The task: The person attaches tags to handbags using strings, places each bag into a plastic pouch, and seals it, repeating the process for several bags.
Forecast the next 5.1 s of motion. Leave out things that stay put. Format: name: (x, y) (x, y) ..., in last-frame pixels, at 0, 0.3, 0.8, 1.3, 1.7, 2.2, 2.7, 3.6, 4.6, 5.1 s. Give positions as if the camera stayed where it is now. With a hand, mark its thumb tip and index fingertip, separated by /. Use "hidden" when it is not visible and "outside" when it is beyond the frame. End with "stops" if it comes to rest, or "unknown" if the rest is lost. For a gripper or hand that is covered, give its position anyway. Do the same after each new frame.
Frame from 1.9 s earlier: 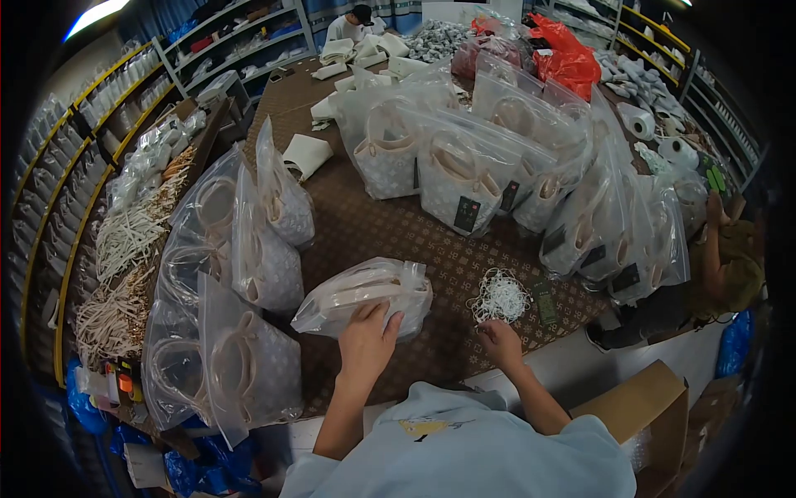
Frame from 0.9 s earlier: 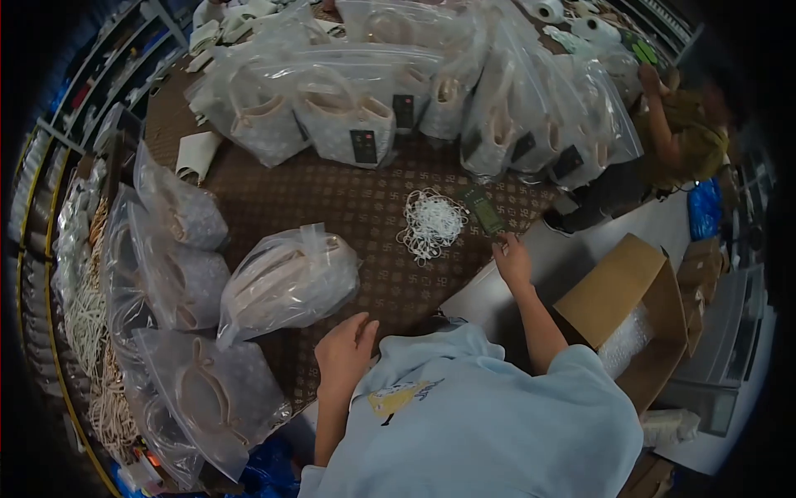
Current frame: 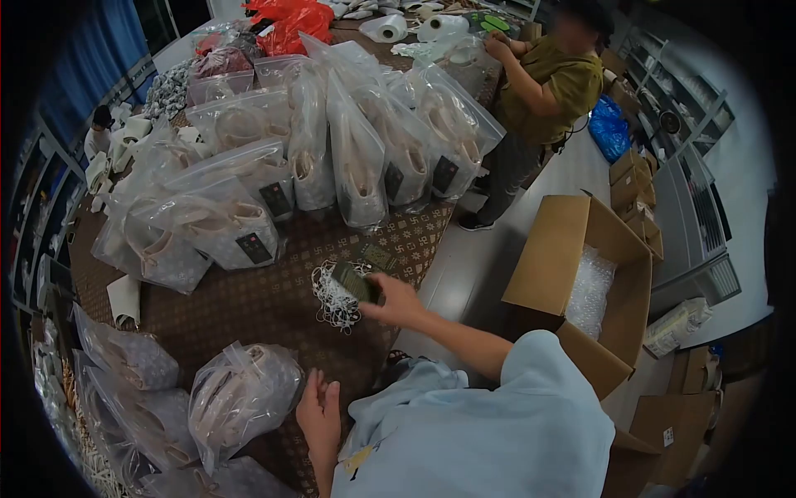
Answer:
dark green hang tag: (357, 284) (319, 374) (318, 404) (330, 398) (328, 411) (329, 414) (358, 375) (343, 400) (311, 403) (295, 406)
white tag string: hidden hidden hidden (372, 277) (357, 254) (342, 251) (310, 311) (303, 385) (304, 390) (291, 387)
left hand: (333, 381)/(325, 374) (308, 380)/(315, 395) (300, 408)/(281, 396) (317, 399)/(311, 388) (314, 413)/(307, 400) (312, 414)/(305, 403) (324, 372)/(328, 365) (322, 388)/(321, 386) (302, 399)/(298, 395) (286, 403)/(263, 392)
right hand: (362, 307)/(368, 278) (344, 385)/(333, 357) (373, 301)/(375, 284) (377, 281)/(382, 272) (358, 249)/(363, 247) (345, 251)/(350, 246) (317, 322)/(322, 316) (311, 385)/(309, 381) (311, 395)/(311, 393) (297, 387)/(297, 383)

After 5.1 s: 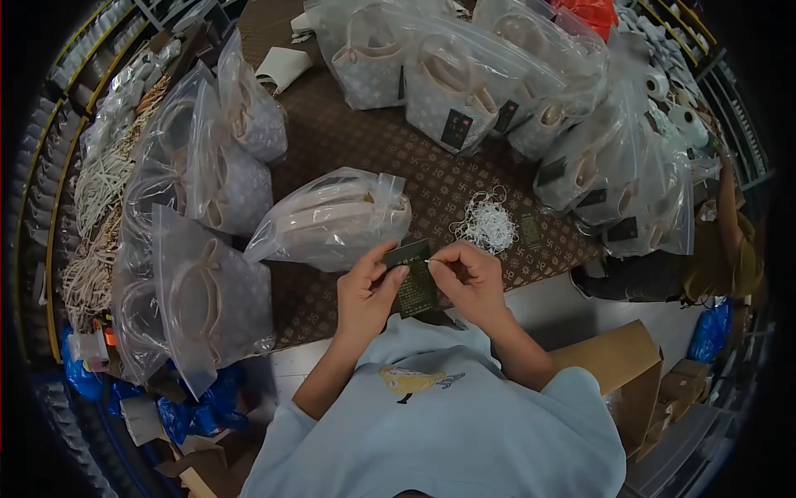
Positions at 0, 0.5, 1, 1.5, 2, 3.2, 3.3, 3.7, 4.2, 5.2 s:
white handbag in clear plastic pouch: (336, 220) (336, 220) (336, 220) (336, 220) (327, 218) (323, 205) (321, 205) (313, 207) stops
dark green hang tag: (413, 279) (413, 285) (419, 302) (406, 298) (360, 221) hidden hidden (399, 232) (384, 256) (395, 251)
white tag string: (428, 261) (414, 256) (423, 271) (404, 269) (363, 209) (351, 224) (348, 227) (366, 209) (379, 221) (374, 227)
left hand: (403, 269)/(393, 241) (410, 281)/(404, 252) (411, 293)/(422, 271) (398, 281)/(404, 271) (354, 217)/(352, 216) (348, 233)/(351, 231) (347, 234)/(351, 233) (390, 239)/(384, 244) (361, 245)/(370, 248) (373, 235)/(376, 233)
right hand: (433, 267)/(437, 263) (420, 262)/(425, 259) (427, 272)/(428, 272) (409, 277)/(411, 267) (371, 197)/(372, 201) (364, 220)/(348, 197) (365, 230)/(349, 211) (372, 210)/(374, 209) (386, 226)/(387, 229) (383, 231)/(383, 222)

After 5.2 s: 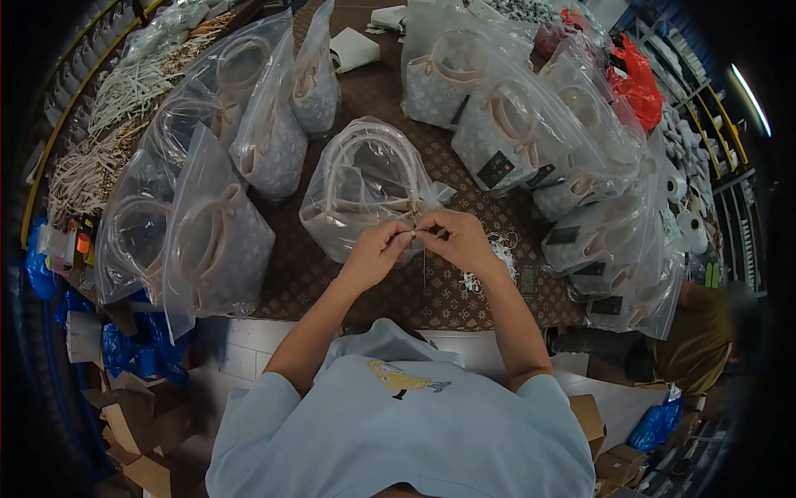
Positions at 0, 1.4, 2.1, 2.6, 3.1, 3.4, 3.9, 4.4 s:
white handbag in clear plastic pouch: (369, 193) (358, 193) (366, 217) (369, 213) (357, 202) (378, 191) (391, 200) (410, 200)
dark green hang tag: (425, 259) hidden (408, 178) (403, 168) (409, 198) (414, 219) (421, 256) (426, 256)
left hand: (410, 237)/(411, 237) (411, 239)/(410, 233) (370, 216)/(375, 194) (343, 215)/(338, 212) (334, 213)/(317, 205) (329, 199)/(313, 189) (290, 158)/(288, 146) (484, 170)/(482, 161)
right hand: (422, 237)/(424, 229) (424, 232)/(424, 228) (436, 180)/(434, 190) (435, 176)/(440, 179) (435, 198)/(429, 152) (469, 168)/(470, 138) (500, 171)/(500, 171) (500, 178)/(504, 176)

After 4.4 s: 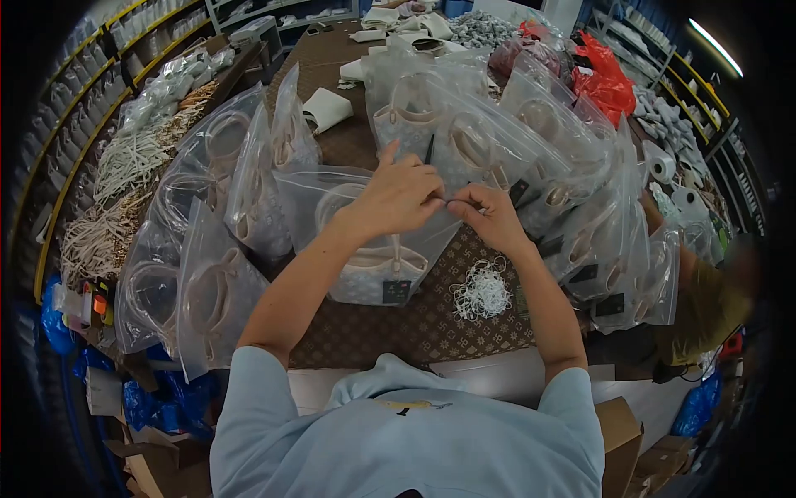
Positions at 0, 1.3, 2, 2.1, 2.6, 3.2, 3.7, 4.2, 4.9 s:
white handbag in clear plastic pouch: (371, 244) (363, 245) (635, 155) (687, 179) (742, 322) hidden (697, 404) (694, 401) (672, 384)
dark green hang tag: (396, 291) (385, 299) (609, 233) (668, 248) (713, 360) (713, 404) (646, 424) (640, 429) (632, 437)
left hand: (434, 204)/(431, 197) (282, 188)/(277, 187) (367, 281)/(368, 273) (372, 291)/(373, 284) stops
right hand: (452, 208)/(457, 206) (453, 221)/(456, 181) (713, 102)/(715, 111) (752, 134)/(755, 145) unknown

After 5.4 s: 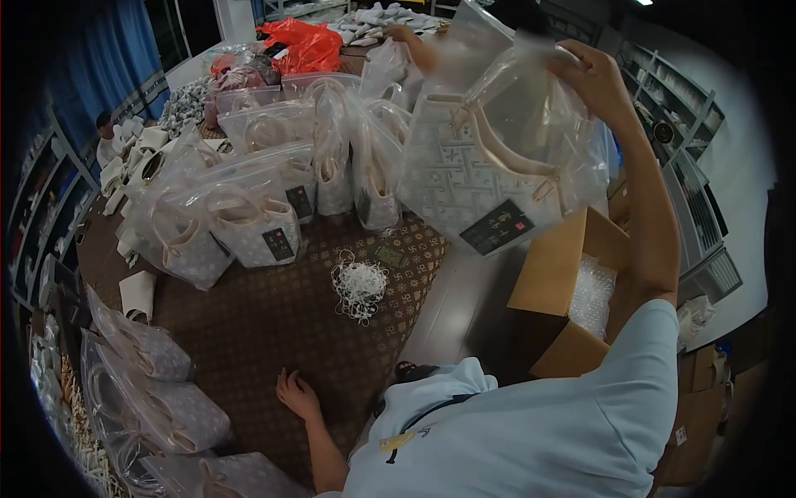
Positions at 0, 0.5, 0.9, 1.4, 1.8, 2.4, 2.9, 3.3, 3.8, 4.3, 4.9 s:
white handbag in clear plastic pouch: (498, 156) (537, 130) (559, 173) (551, 146) (471, 183) (415, 206) (233, 247) (212, 255) (220, 244) stops
dark green hang tag: (496, 228) (516, 182) (555, 230) (537, 211) (509, 245) (360, 276) (260, 294) (261, 257) (249, 270) (249, 281) (249, 281)
white handbag in clear plastic pouch: (177, 411) (177, 411) (177, 411) (177, 411) (177, 411) (177, 411) (177, 411) (177, 411) (177, 411) (181, 409) (232, 367)
right hand: (547, 67)/(551, 62) (571, 45)/(576, 33) (603, 81)/(603, 73) (584, 71)/(585, 67) (498, 95)/(494, 91) (406, 144)/(398, 136) (204, 215)/(207, 199) (250, 323)/(225, 322) (265, 296)/(250, 294) (330, 356)/(310, 351) (284, 365)/(266, 319)

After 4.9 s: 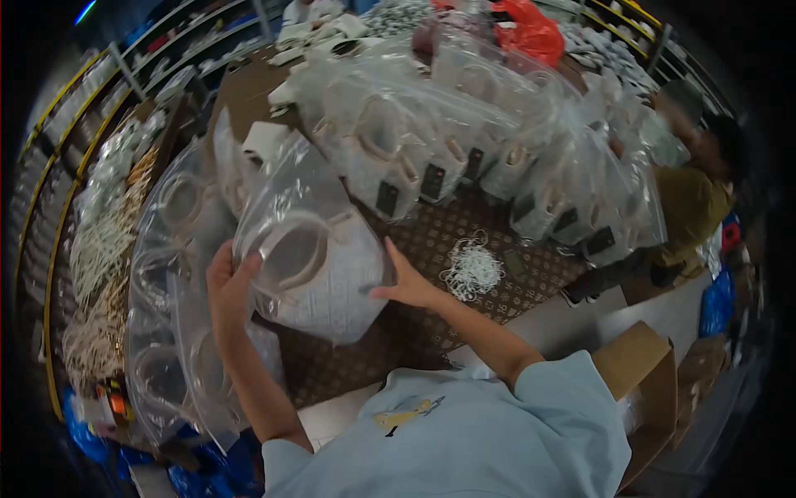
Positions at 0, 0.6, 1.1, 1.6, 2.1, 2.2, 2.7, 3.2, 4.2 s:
white handbag in clear plastic pouch: (317, 255) (347, 272) (425, 306) (725, 280) (706, 359) (707, 362) (711, 344) (620, 320) (518, 245)
left hand: (257, 256)/(253, 242) (328, 269)/(324, 246) (326, 261)/(313, 234) (386, 301)/(388, 298) stops
right hand: (372, 289)/(385, 240) (424, 274)/(430, 249) (469, 271)/(465, 246) unknown

